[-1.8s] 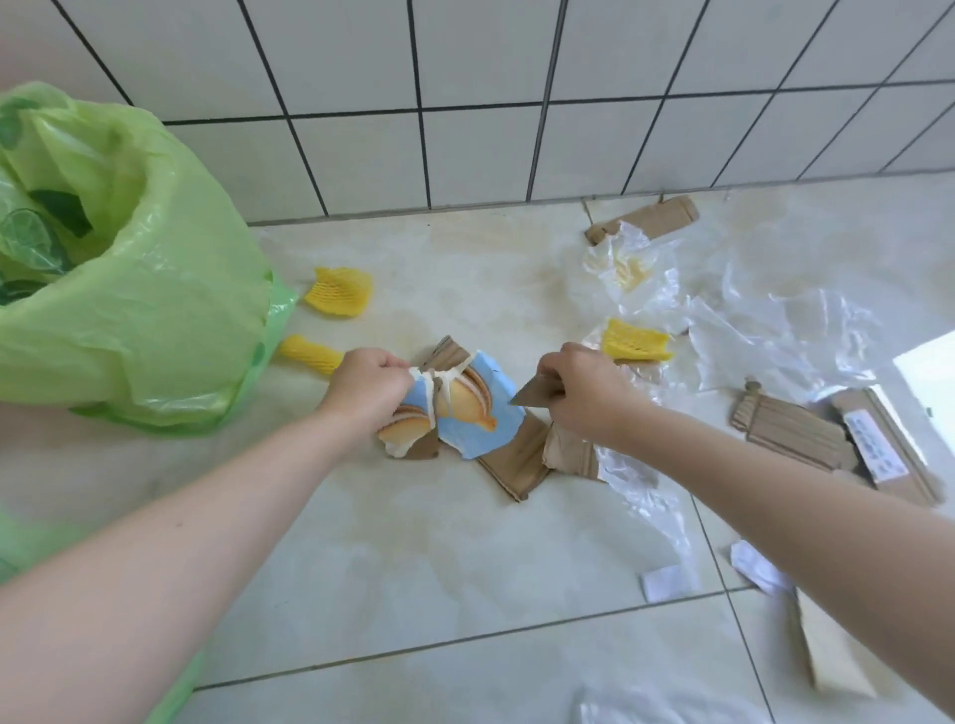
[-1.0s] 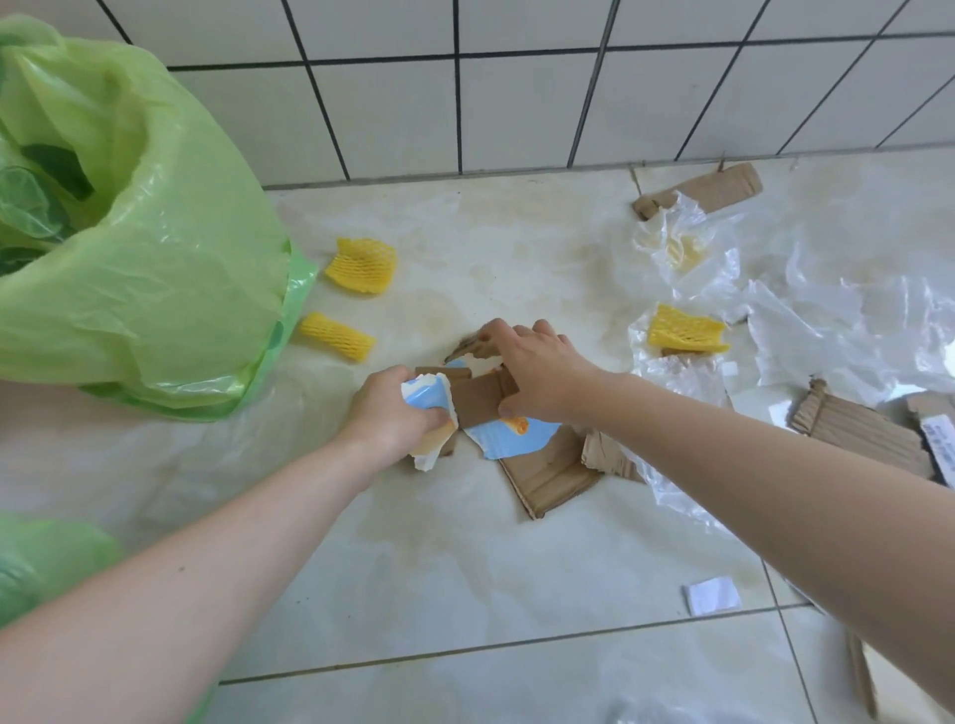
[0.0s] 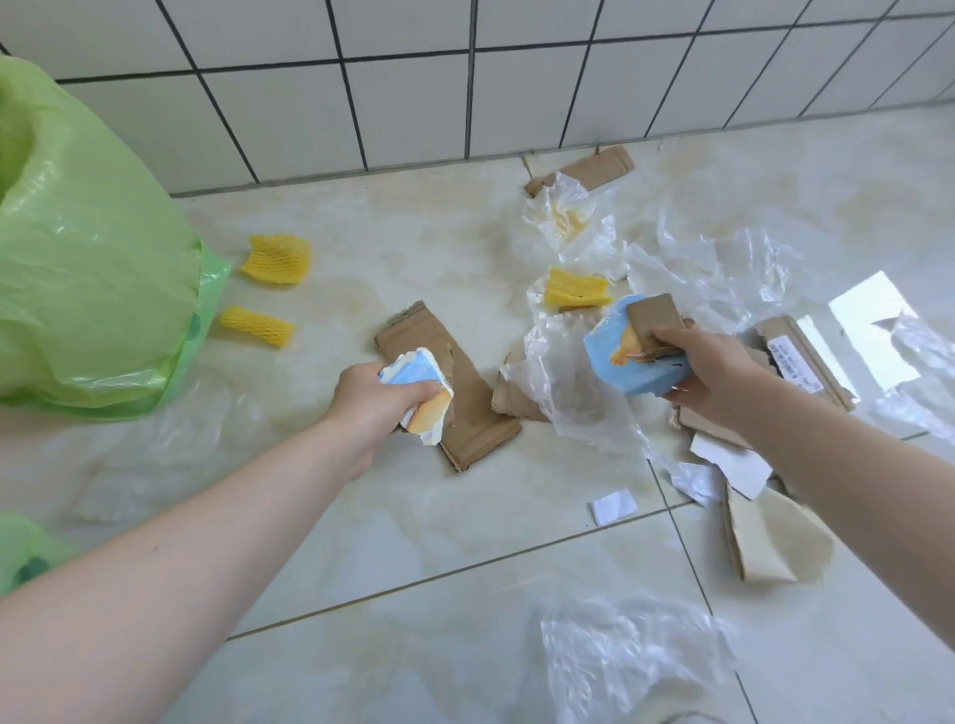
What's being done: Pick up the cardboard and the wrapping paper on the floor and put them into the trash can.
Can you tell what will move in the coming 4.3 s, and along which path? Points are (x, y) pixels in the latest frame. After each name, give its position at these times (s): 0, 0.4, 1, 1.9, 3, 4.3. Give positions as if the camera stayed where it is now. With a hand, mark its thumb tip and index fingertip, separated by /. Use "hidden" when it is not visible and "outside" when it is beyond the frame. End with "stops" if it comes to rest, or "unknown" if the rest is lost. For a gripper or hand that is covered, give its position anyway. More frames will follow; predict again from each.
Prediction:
small blue printed paper scrap: (419, 393) (451, 377) (417, 387) (406, 395) (336, 450) hidden
large blue printed wrapping paper: (630, 354) (572, 343) (611, 357) (616, 350) (527, 399) hidden
small brown cardboard piece: (657, 324) (585, 315) (617, 332) (617, 322) (569, 296) outside
long wide cardboard piece: (452, 385) (452, 385) (425, 401) (422, 402) (365, 479) outside
crumpled clear plastic wrapper: (575, 381) (580, 405) (536, 377) stops
left hand: (438, 388)/(421, 387) (464, 374)/(449, 374) (430, 380)/(402, 353) (423, 391)/(401, 379) (358, 450)/(340, 432) unknown
right hand: (649, 333)/(653, 336) (585, 323)/(590, 328) (620, 340)/(621, 349) (624, 336)/(629, 337) (572, 322)/(579, 318) outside

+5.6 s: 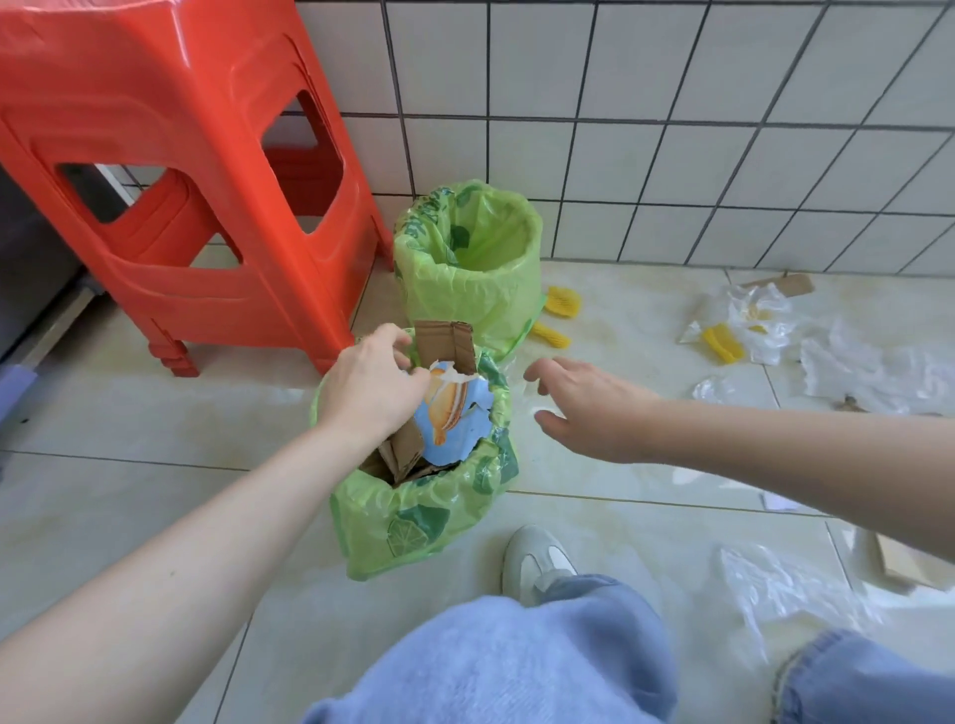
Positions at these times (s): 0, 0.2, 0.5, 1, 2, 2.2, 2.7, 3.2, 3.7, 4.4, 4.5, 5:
long wide cardboard piece: (418, 396) (370, 374) stops
ribbed cardboard scrap: (716, 436) (716, 436) (716, 436) (716, 436) (738, 437) (740, 447) (769, 485) (818, 494) (828, 487) (836, 499) (838, 499) (841, 485)
cardboard piece with frayed edge: (886, 424) (886, 424) (886, 424) (886, 424) (834, 431) (848, 428) (918, 457) outside (942, 545) (944, 548) (946, 553) outside
torn white paper sheet: (896, 469) (896, 469) (896, 469) (896, 469) (896, 469) (896, 469) (896, 469) (896, 469) (896, 469) (915, 482) (916, 482) (905, 461)
left hand: (420, 364)/(411, 337) (499, 376)/(505, 360) (621, 402)/(625, 396) (722, 410)/(726, 416) (704, 442)/(727, 411) (715, 454)/(721, 422) (732, 496)/(768, 449) (827, 529)/(816, 474) (825, 496)/(822, 459) (821, 493)/(837, 469) (822, 494)/(837, 467) (817, 480)/(829, 455)
right hand: (538, 408)/(531, 375) (626, 426)/(614, 393) (760, 444)/(749, 424) (849, 447)/(844, 436) (840, 474)/(832, 439) (854, 457)/(844, 430) (930, 472)/(934, 473) outside (933, 560)/outside (929, 572)/outside (933, 574)/(952, 564) (941, 575)/(953, 560)

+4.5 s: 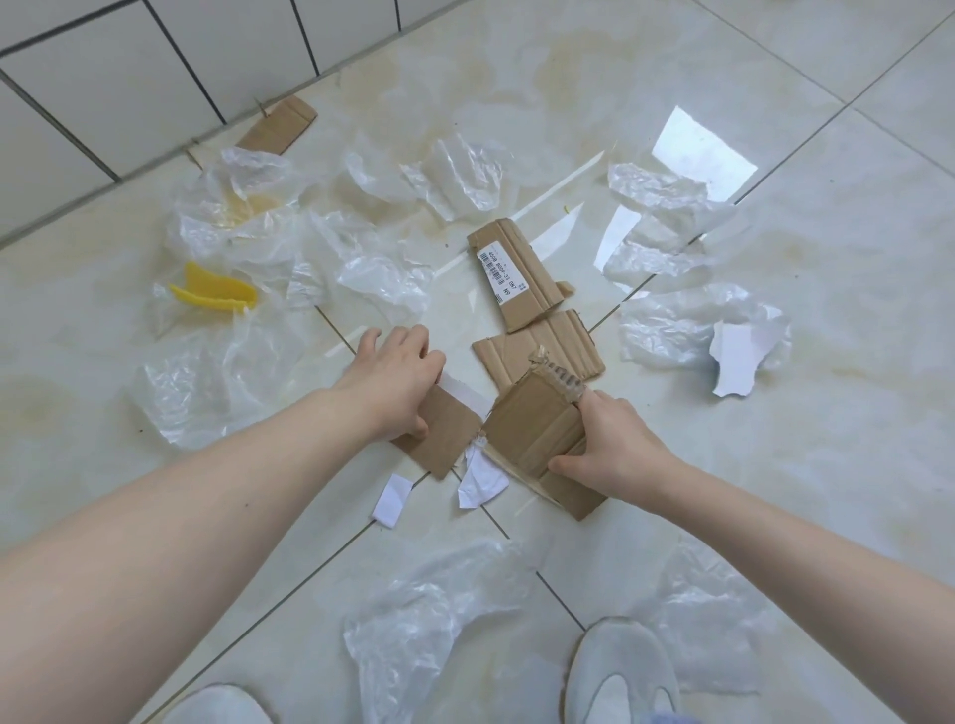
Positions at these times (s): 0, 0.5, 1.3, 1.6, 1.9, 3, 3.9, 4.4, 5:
ribbed cardboard scrap: (440, 430) (419, 428) (254, 494) (17, 578) outside hidden hidden hidden hidden
cardboard piece with frayed edge: (545, 437) (548, 440) (467, 463) (249, 501) outside hidden hidden hidden hidden
curled beige paper: (519, 473) (516, 478) (390, 504) (113, 630) outside hidden hidden hidden hidden
torn white paper sheet: (463, 393) (419, 393) (60, 489) outside hidden hidden hidden hidden hidden
left hand: (427, 432)/(426, 379) (406, 427)/(393, 390) (264, 474)/(221, 465) (62, 531)/outside outside unknown
right hand: (553, 457)/(568, 419) (556, 460)/(560, 427) (455, 480)/(461, 439) (312, 495)/(282, 471) outside unknown

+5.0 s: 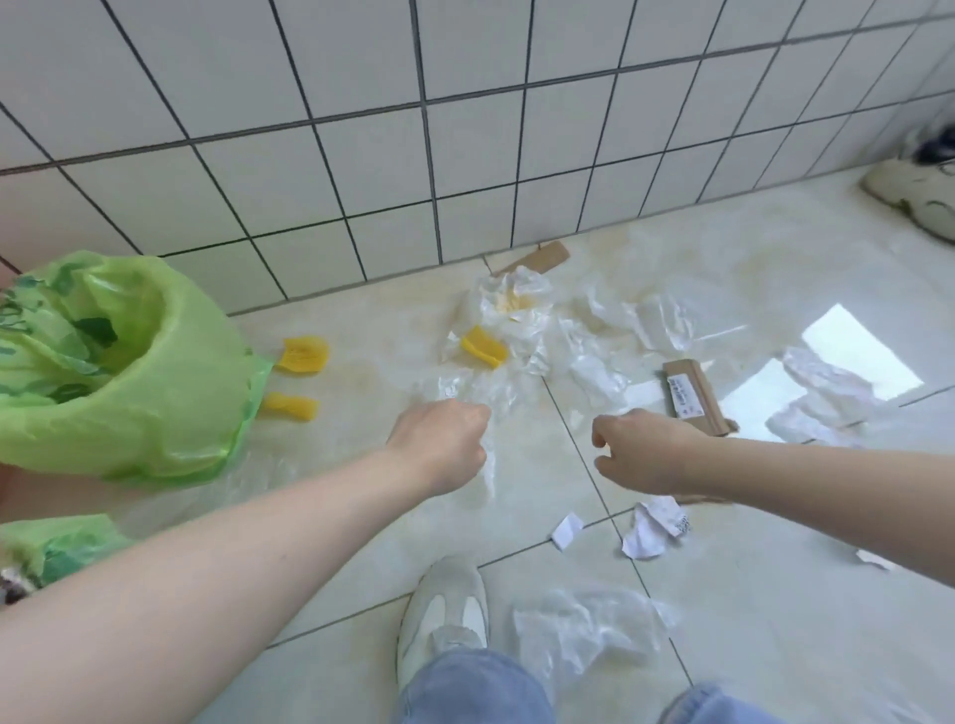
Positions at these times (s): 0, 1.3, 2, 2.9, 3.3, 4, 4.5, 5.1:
narrow cardboard strip: (536, 260) (537, 260) (539, 278) (656, 432) (603, 568) (612, 571) (673, 552) (682, 562)
cardboard with barcode label: (691, 397) (671, 377) (683, 390) (721, 463) (734, 483) (729, 506) (768, 520) (895, 556)
flat creased cardboard piece: (697, 465) (697, 465) (697, 465) (697, 465) (697, 465) (734, 531) (773, 549) (907, 584)
crumpled white receipt: (654, 525) (654, 525) (654, 525) (654, 525) (654, 525) (654, 525) (656, 513) (652, 506)
left hand: (467, 431)/(471, 424) (528, 270)/(513, 274) (532, 296)/(508, 263) (611, 419)/(625, 406) (567, 541)/(595, 523) (562, 517)/(592, 524) (626, 518)/(651, 527) (651, 524)/(684, 516)
right hand: (603, 452)/(603, 441) (668, 411)/(676, 389) (677, 413)/(671, 387) (707, 476)/(702, 427) (709, 504)/(715, 450) (715, 520)/(723, 466) (748, 529)/(775, 510) (889, 568)/(916, 557)

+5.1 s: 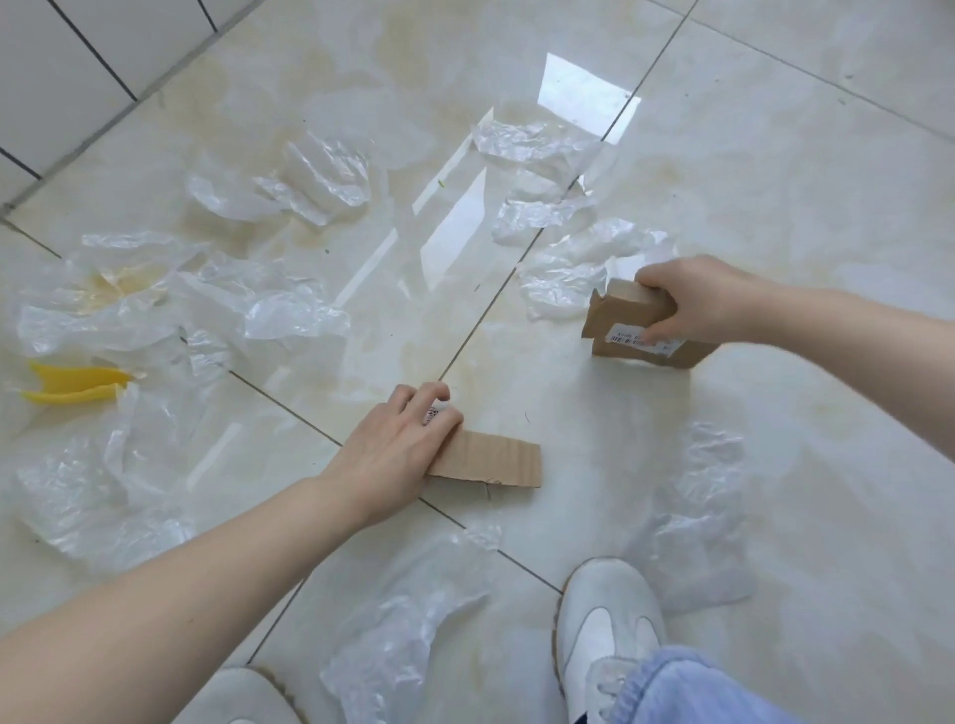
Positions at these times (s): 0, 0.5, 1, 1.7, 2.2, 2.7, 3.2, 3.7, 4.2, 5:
narrow cardboard strip: (483, 458) (472, 439) (475, 440) (340, 448) (100, 551) hidden hidden hidden hidden hidden
cardboard with barcode label: (645, 328) (634, 322) (591, 329) (410, 375) (276, 455) hidden hidden hidden hidden hidden
flat creased cardboard piece: (664, 352) (651, 343) (613, 352) (454, 400) (353, 477) outside hidden hidden hidden hidden
crumpled white receipt: (434, 412) (432, 398) (402, 441) (355, 510) (220, 561) outside hidden hidden outside hidden
jagged white paper scrap: (627, 272) (654, 294) (685, 320) (500, 379) (400, 475) hidden hidden hidden hidden hidden
left hand: (422, 457)/(453, 418) (435, 465)/(444, 381) (422, 463)/(410, 444) (304, 504)/(294, 505) (108, 615)/(113, 599) unknown
right hand: (647, 339)/(661, 316) (642, 326)/(623, 302) (591, 335)/(598, 311) (404, 377)/(419, 352) (291, 448)/(288, 427) unknown

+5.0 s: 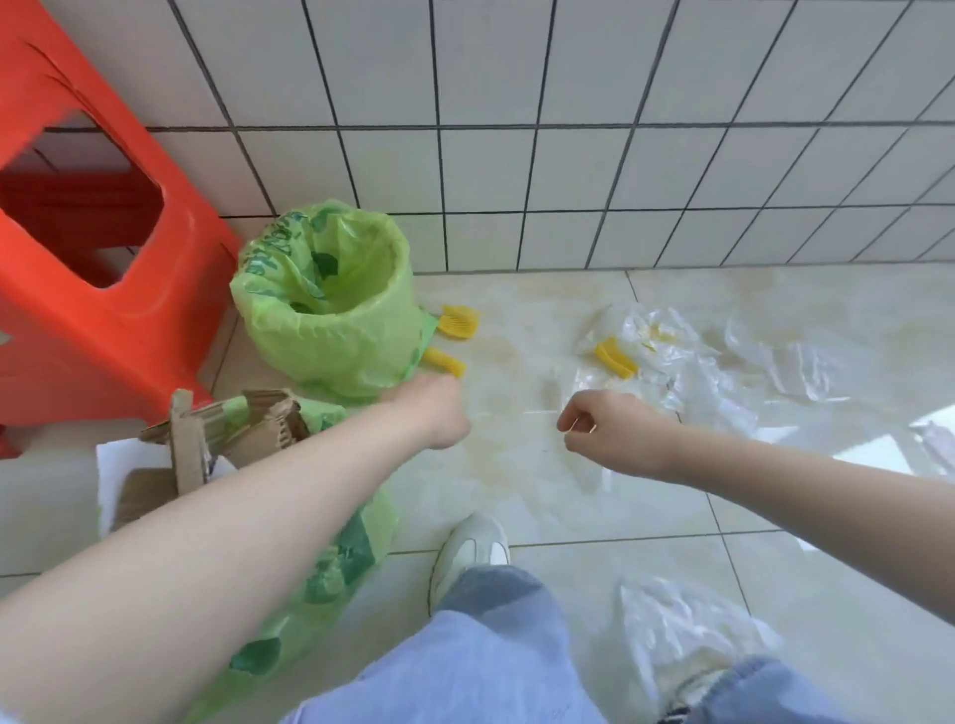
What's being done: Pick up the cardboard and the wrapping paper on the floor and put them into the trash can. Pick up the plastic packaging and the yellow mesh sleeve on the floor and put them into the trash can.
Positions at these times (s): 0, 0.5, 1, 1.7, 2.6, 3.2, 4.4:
narrow yellow mesh sleeve: (443, 361) (443, 361) (444, 357) (470, 331) (488, 357) (476, 353) (722, 532)
wide yellow mesh sleeve: (458, 322) (458, 322) (458, 322) (458, 322) (464, 322) (453, 323) (709, 509)
crumpled clear plastic wrapper: (594, 396) (594, 396) (594, 396) (594, 396) (584, 419) (546, 430) (644, 428)
thin transparent plastic film: (419, 426) (419, 426) (426, 418) (481, 409) (522, 403) (487, 412) (627, 453)
left hand: (454, 413)/(445, 405) (431, 427)/(403, 400) (441, 437)/(423, 398) (477, 409)/(485, 409) (569, 428)/(606, 413) (526, 436)/(544, 431) (607, 439)/(623, 441)
right hand: (568, 431)/(560, 426) (516, 376)/(510, 369) (467, 377)/(449, 368) (492, 316)/(479, 309) (493, 335)/(479, 342) (481, 331)/(466, 339) (706, 510)/(726, 510)

